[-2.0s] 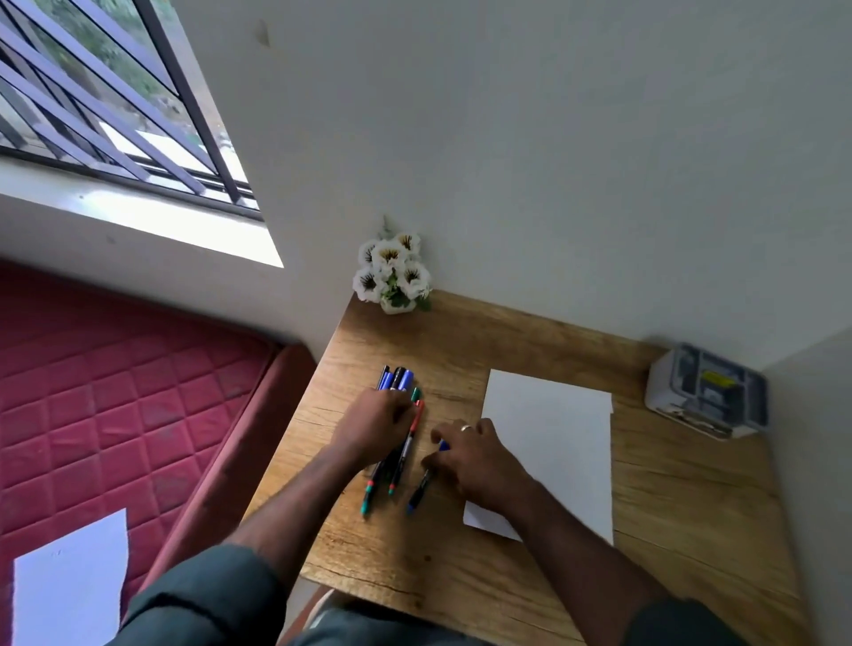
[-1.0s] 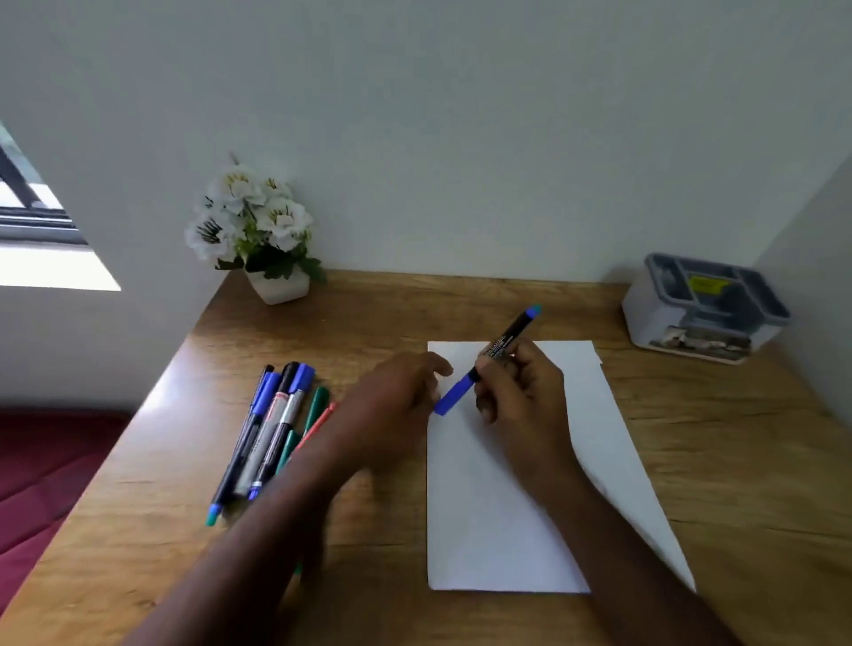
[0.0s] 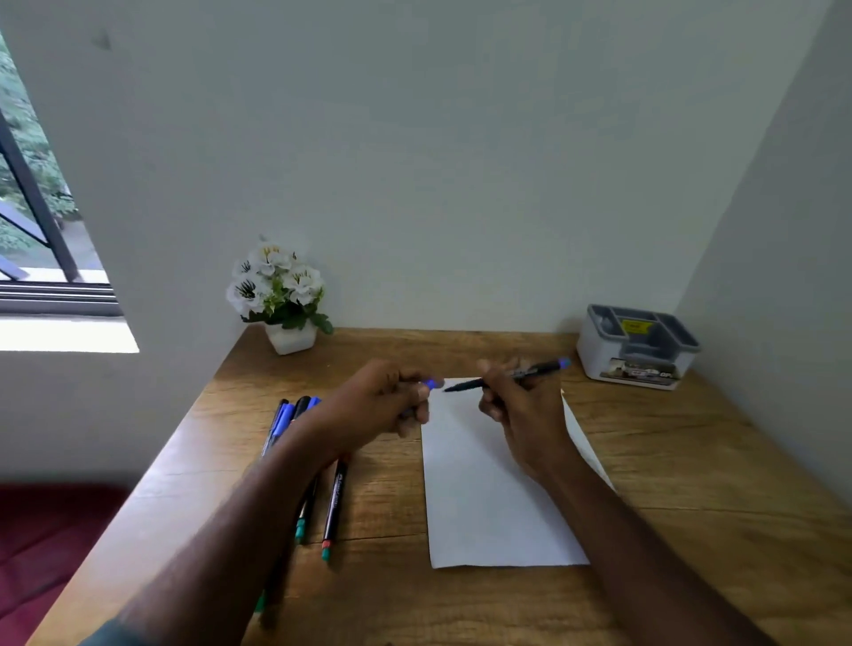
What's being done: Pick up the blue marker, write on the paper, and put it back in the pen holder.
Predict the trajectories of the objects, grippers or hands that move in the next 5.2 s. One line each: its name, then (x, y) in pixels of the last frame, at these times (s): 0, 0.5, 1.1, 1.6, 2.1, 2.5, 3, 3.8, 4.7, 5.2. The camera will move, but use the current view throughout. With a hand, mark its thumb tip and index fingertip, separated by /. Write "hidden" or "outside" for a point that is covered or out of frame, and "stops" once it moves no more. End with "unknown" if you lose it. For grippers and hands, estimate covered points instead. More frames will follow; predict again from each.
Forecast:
blue marker: (509, 376) (499, 446) (511, 427) (469, 424) (455, 418) (449, 419) (446, 421) (444, 420) (449, 419) (453, 415)
blue marker cap: (430, 385) (398, 403) (391, 407) (376, 399) stops
white paper sheet: (513, 473) (530, 517) (529, 535) (532, 523) stops
left hand: (423, 390)/(439, 398) (415, 422)/(414, 414) (409, 442)/(410, 420) (404, 437)/(385, 415) stops
right hand: (480, 363)/(494, 387) (462, 439)/(464, 453) (484, 402)/(472, 403) (424, 431)/(424, 436) (409, 428)/(420, 440) (403, 428)/(419, 442) (403, 429)/(421, 443) (400, 429)/(424, 441) (408, 426)/(429, 441) (416, 420)/(430, 435)

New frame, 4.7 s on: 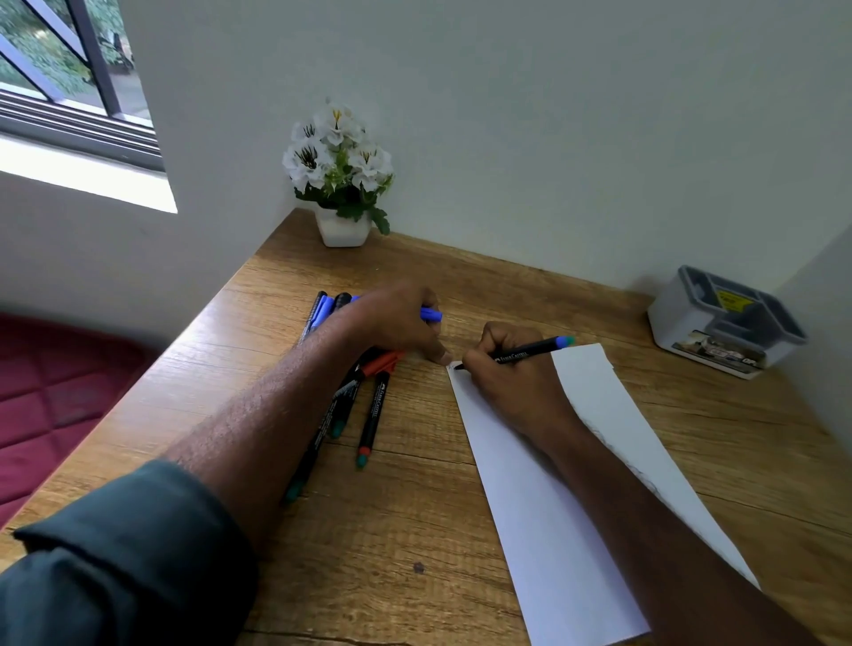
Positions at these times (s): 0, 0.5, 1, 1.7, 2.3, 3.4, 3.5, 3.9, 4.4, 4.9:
blue marker: (516, 353) (522, 350) (523, 351) (525, 349) (528, 349) (588, 328) (591, 329) (555, 329) (548, 314) (671, 259)
blue marker cap: (430, 314) (429, 316) (428, 314) (430, 315) (430, 315) (479, 290) (480, 292) (488, 308) (490, 305) (650, 295)
left hand: (450, 360)/(435, 332) (450, 359)/(436, 332) (451, 358)/(436, 332) (447, 356)/(437, 331) (446, 357)/(437, 332) (482, 296)/(493, 301) (483, 299)/(494, 300) (492, 312)/(505, 309) (505, 313)/(516, 314) (589, 312)/(578, 297)
right hand: (463, 351)/(485, 371) (472, 347)/(488, 366) (471, 346)/(487, 366) (475, 344)/(489, 362) (478, 346)/(491, 365) (563, 308)/(560, 319) (571, 309)/(563, 319) (526, 318)/(526, 319) (518, 308)/(522, 308) (682, 298)/(662, 297)

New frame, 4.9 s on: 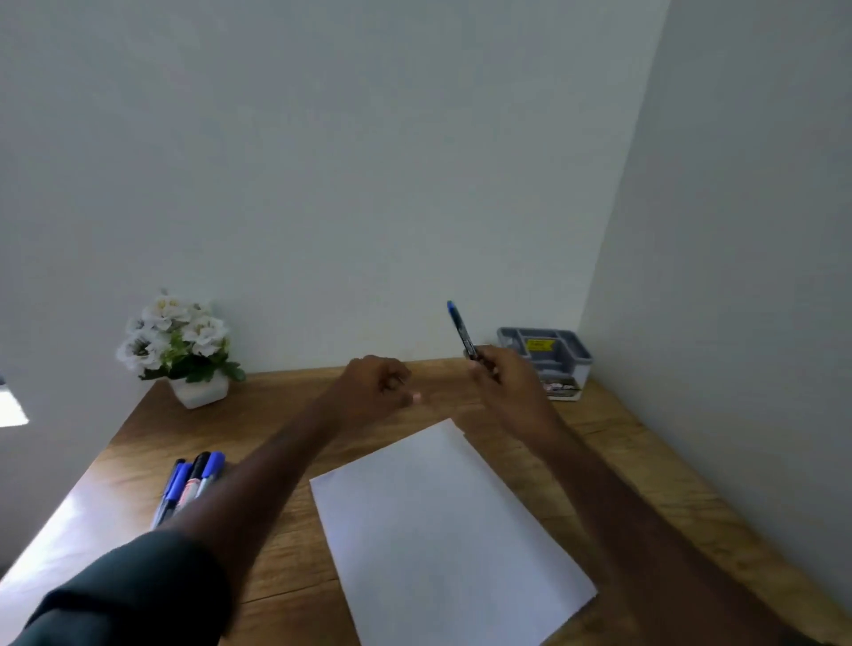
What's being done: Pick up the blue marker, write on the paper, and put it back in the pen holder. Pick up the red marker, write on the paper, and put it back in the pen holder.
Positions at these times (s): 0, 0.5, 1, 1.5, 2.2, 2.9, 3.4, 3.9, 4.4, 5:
blue marker: (463, 336) (540, 339) (513, 350) stops
blue marker cap: (457, 368) (559, 326) (513, 349) stops
red marker: hidden hidden hidden hidden (209, 527) (331, 416) (356, 421) (381, 426) (409, 455) (397, 441)
red marker cap: hidden hidden hidden hidden (249, 487) (318, 409) (330, 417) (321, 438) (321, 427) (318, 429)
left hand: (418, 397)/(409, 385) (484, 382)/(478, 380) (461, 382)/(462, 381) (364, 420)/(367, 427) (186, 496)/(150, 526) (292, 420)/(300, 447) (315, 421)/(326, 427) (310, 422)/(318, 441) (332, 474)/(309, 441) (331, 474)/(308, 443)
right hand: (476, 364)/(466, 367) (555, 332)/(549, 331) (524, 349)/(525, 339) (406, 423)/(391, 426) (238, 503)/(233, 492) (320, 416)/(313, 434) (343, 426)/(331, 429) (376, 425)/(349, 412) (362, 466)/(356, 471) (352, 463)/(362, 474)

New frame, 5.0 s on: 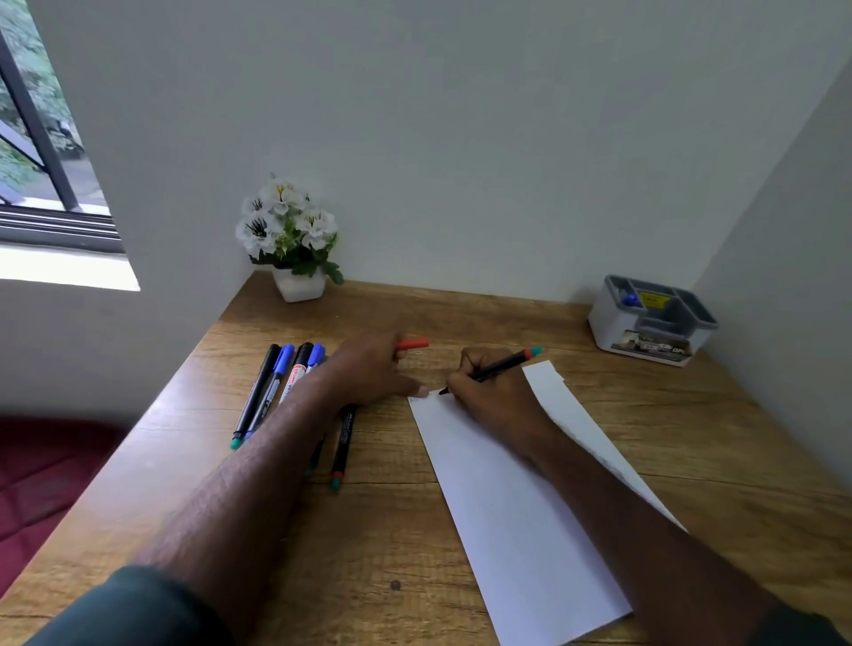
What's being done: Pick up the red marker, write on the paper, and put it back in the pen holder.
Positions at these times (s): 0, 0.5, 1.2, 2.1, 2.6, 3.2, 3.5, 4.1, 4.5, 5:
red marker: (493, 370) (490, 371) (491, 370) (493, 367) (495, 367) (494, 367) (498, 366) (499, 365) (498, 365) (522, 353)
red marker cap: (413, 344) (413, 345) (412, 345) (412, 345) (413, 346) (412, 345) (413, 345) (413, 345) (412, 346) (427, 327)
left hand: (429, 387)/(410, 353) (430, 388)/(409, 356) (429, 387)/(409, 354) (429, 388)/(407, 357) (430, 389)/(406, 358) (429, 388)/(408, 359) (429, 388)/(407, 357) (429, 388)/(409, 357) (429, 388)/(409, 357) (419, 320)/(427, 341)
right hand: (452, 381)/(465, 393) (447, 380)/(461, 393) (449, 378)/(464, 392) (452, 376)/(465, 391) (454, 376)/(470, 388) (454, 374)/(472, 387) (457, 374)/(473, 388) (460, 373)/(476, 384) (459, 373)/(475, 385) (495, 344)/(484, 343)

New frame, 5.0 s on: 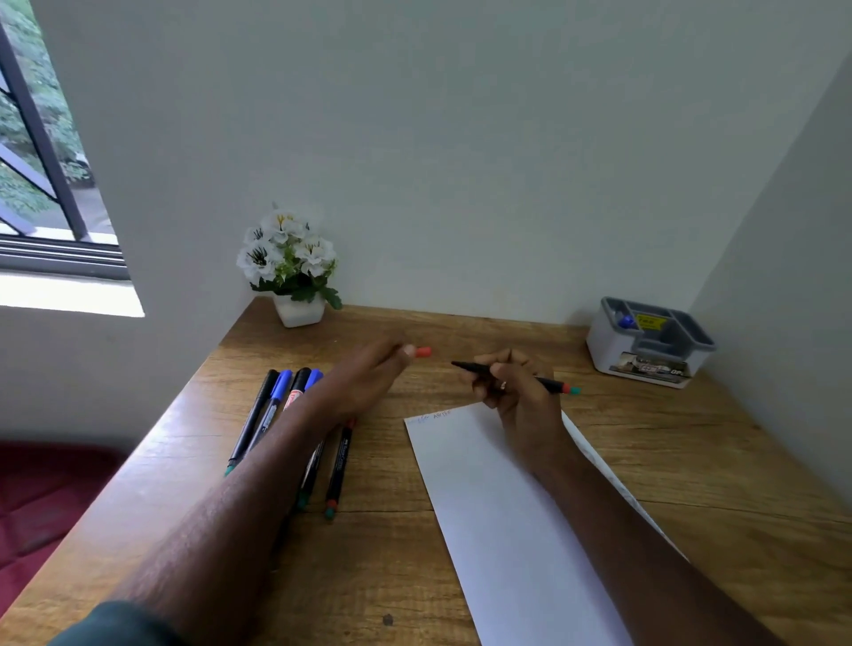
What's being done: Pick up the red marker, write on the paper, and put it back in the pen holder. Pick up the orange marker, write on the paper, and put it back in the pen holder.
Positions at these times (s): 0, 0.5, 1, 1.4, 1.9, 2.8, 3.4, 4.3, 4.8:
red marker: (516, 377) (508, 378) (498, 381) (495, 356) (574, 283) (626, 314) stops
red marker cap: (422, 352) (432, 360) (445, 376) (452, 356) (524, 338) (628, 312) stops
orange-red marker: (338, 469) (338, 469) (338, 469) (338, 469) (338, 469) (338, 469) (338, 469) (465, 379) (495, 362)
orange-red marker cap: hidden hidden hidden hidden hidden hidden (357, 415) (446, 370) (429, 359)
left hand: (414, 345)/(422, 366) (422, 357)/(434, 366) (435, 373)/(442, 383) (442, 358)/(453, 361) (537, 343)/(513, 361) (568, 353)/(551, 353) (372, 386)/(367, 394) (442, 364)/(444, 360) (418, 358)/(425, 365)
right hand: (490, 368)/(478, 367) (488, 366)/(487, 377) (461, 376)/(465, 380) (449, 366)/(450, 352) (609, 295)/(595, 296) (661, 316)/(652, 308) (392, 407)/(405, 415) (452, 373)/(453, 391) (500, 374)/(473, 347)

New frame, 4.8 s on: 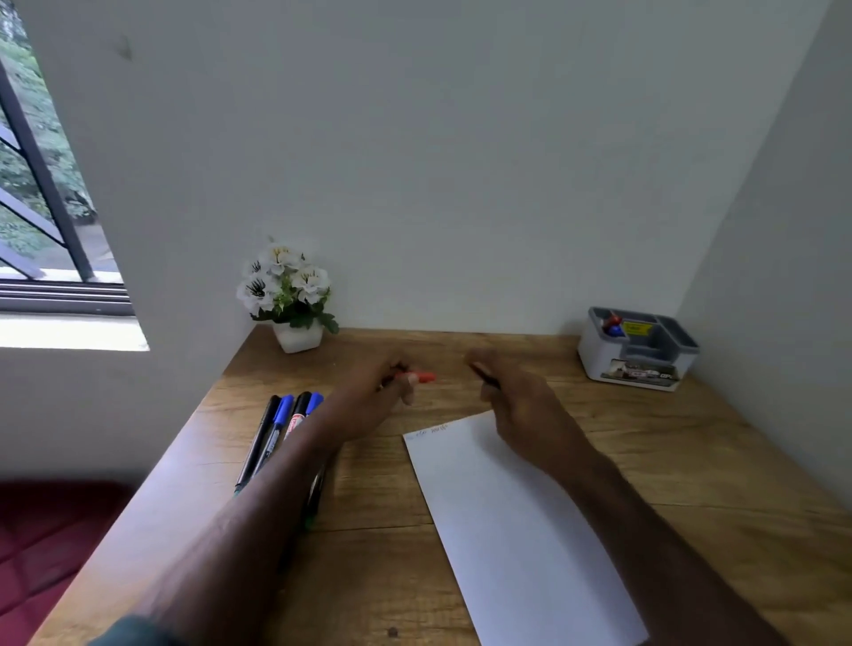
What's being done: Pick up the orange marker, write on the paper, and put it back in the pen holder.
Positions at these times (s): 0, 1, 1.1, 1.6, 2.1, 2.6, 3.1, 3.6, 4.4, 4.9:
orange-red marker: (486, 377) (498, 414) (502, 405) (496, 410) (497, 409) (497, 408) (497, 409) (499, 406) stops
orange-red marker cap: (423, 377) (417, 396) stops
left hand: (413, 377)/(420, 383) (436, 434)/(415, 397) (436, 435)/(414, 402) (436, 433)/(415, 381) (436, 434)/(415, 397) (436, 433)/(414, 385) (435, 432)/(413, 402) (435, 431)/(413, 385) (436, 432)/(414, 389) (436, 433)/(413, 381)
right hand: (492, 388)/(465, 363) (463, 421)/(469, 426) (464, 418)/(476, 426) (464, 420)/(480, 431) (461, 417)/(481, 427) (462, 416)/(482, 427) (462, 416)/(483, 428) (463, 414)/(482, 425) stops

